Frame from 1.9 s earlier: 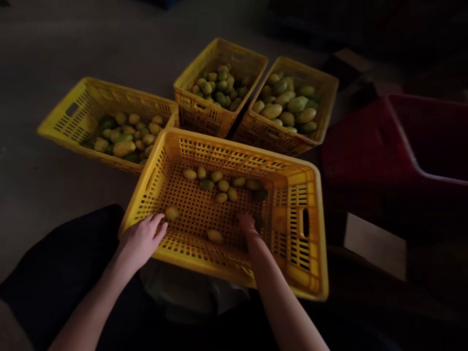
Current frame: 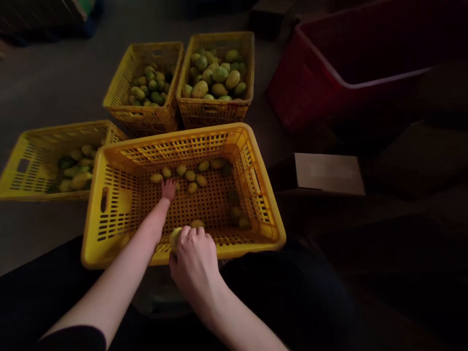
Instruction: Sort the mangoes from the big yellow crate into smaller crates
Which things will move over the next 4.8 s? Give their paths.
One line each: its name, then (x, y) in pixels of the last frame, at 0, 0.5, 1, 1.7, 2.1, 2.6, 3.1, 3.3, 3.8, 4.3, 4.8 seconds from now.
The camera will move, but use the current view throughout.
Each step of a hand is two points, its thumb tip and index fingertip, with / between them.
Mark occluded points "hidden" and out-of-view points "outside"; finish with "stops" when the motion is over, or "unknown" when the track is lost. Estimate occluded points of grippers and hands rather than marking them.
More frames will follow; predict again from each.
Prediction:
smooth yellow mango: (177, 239) (162, 236) (62, 290) (77, 271) (64, 276) (63, 274) (66, 284) (71, 282) (77, 273) (59, 289) (72, 270)
ridged green mango: (175, 185) (136, 187) (124, 212) (123, 225) (108, 231) (103, 228) (107, 229) (107, 228) (122, 218) (119, 228) (125, 217)
left hand: (177, 190)/(179, 181) (121, 190)/(140, 183) (115, 213)/(133, 209) (133, 245)/(127, 207) (119, 254)/(115, 214) (83, 242)/(113, 216) (107, 235)/(128, 217) (96, 231)/(126, 214) (109, 217)/(124, 210) (121, 220)/(138, 208) (106, 205)/(132, 200)
right hand: (180, 250)/(184, 242) (172, 230)/(186, 217) (120, 262)/(137, 214) (133, 254)/(150, 216) (128, 255)/(143, 213) (136, 237)/(146, 215) (131, 242)/(141, 219) (132, 240)/(144, 219) (135, 239)/(149, 212) (121, 250)/(136, 228) (134, 236)/(145, 216)

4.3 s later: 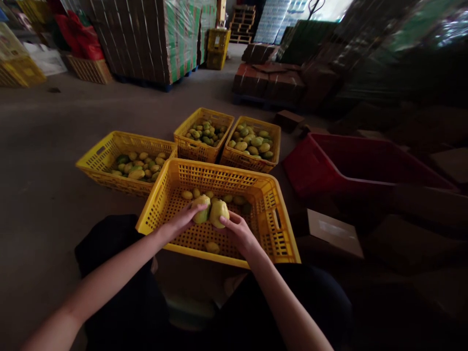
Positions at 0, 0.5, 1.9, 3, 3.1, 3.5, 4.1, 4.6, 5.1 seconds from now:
smooth yellow mango: (219, 214) (220, 209) (228, 210) (218, 218) (217, 219) (207, 220) (212, 218) (208, 205) (214, 211)
ridged green mango: (200, 209) (203, 204) (209, 207) (202, 212) (204, 214) (215, 219) (226, 224) (238, 211) (235, 214)
left hand: (209, 203)/(210, 201) (197, 191)/(205, 196) (213, 221)/(213, 199) (200, 198)/(212, 216) unknown
right hand: (219, 217)/(215, 212) (226, 213)/(223, 206) (225, 218)/(229, 204) (220, 208)/(214, 214) (219, 212)/(215, 209) (218, 207)/(207, 215) (235, 205)/(218, 213) (225, 211)/(239, 206) (222, 218)/(235, 205)

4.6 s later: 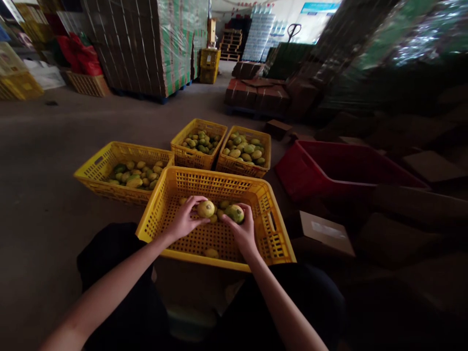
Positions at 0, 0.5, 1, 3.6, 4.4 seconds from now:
smooth yellow mango: (206, 209) (211, 214) (202, 219) (187, 212) (187, 212)
ridged green mango: (234, 214) (232, 216) (221, 224) stops
left hand: (211, 220)/(207, 203) (214, 224)/(212, 207) (199, 212)/(207, 209) (182, 204)/(190, 202) (182, 205)/(191, 205)
right hand: (222, 214)/(234, 209) (219, 220)/(231, 208) (220, 215)/(218, 216) (224, 216)/(217, 218) (226, 216)/(222, 218)

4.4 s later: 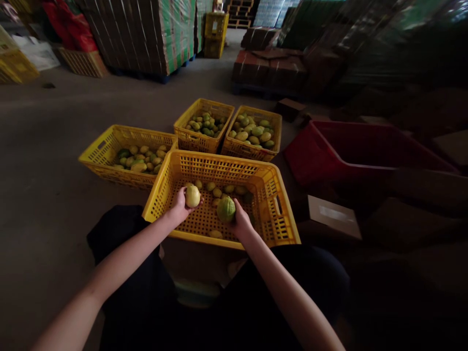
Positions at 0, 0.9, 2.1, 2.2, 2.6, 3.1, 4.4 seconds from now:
smooth yellow mango: (192, 196) (201, 205) (198, 192) (197, 192) (197, 202) (200, 194) (199, 208)
ridged green mango: (226, 209) (226, 219) (238, 204) (237, 204) (235, 209) (231, 203) (226, 216)
left hand: (187, 189)/(196, 188) (203, 186)/(211, 204) (192, 185)/(204, 185) (193, 186)/(206, 187) (199, 184)/(205, 193) (197, 183)/(207, 178) (204, 191)/(210, 201)
right hand: (232, 199)/(227, 201) (233, 199)/(217, 210) (241, 192)/(232, 193) (242, 193)/(233, 195) (240, 194)/(231, 196) (235, 194)/(228, 191) (226, 202)/(219, 203)

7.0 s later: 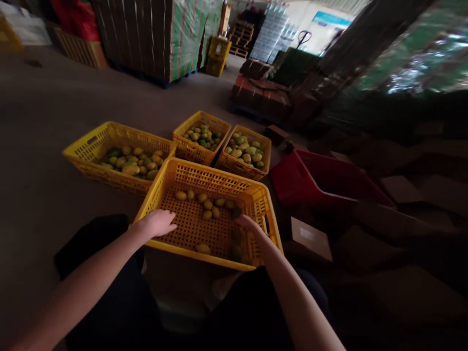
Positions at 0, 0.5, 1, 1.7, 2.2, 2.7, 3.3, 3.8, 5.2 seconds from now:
oblong yellow-green mango: (207, 214) hidden hidden (250, 213) (270, 215) (259, 203) (231, 205) (233, 212) (227, 209)
pale yellow mango: (203, 249) (203, 249) (203, 249) (203, 249) (207, 226) (211, 204) (201, 196) (212, 207) (203, 200)
left hand: (175, 224)/(173, 220) (160, 219)/(159, 213) (174, 216)/(173, 207) (191, 239)/(187, 236) unknown

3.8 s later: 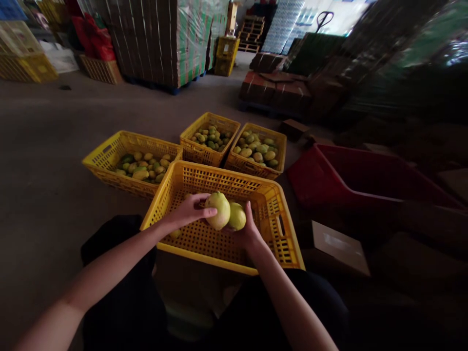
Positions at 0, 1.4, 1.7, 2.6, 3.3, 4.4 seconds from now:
oblong yellow-green mango: (235, 215) (229, 213) (226, 213) (232, 207) (233, 210) hidden
pale yellow mango: (217, 211) (208, 203) (207, 202) (207, 204) (208, 203) (206, 213)
left hand: (218, 210)/(219, 202) (207, 188)/(214, 204) (205, 187)/(214, 206) (219, 218)/(213, 202) (219, 220)/(215, 193) (201, 199)/(214, 199)
right hand: (246, 198)/(221, 208) (237, 205)/(226, 206) (234, 205)/(224, 208) (229, 213)/(236, 204) (221, 224)/(237, 201) (198, 219)/(216, 200)

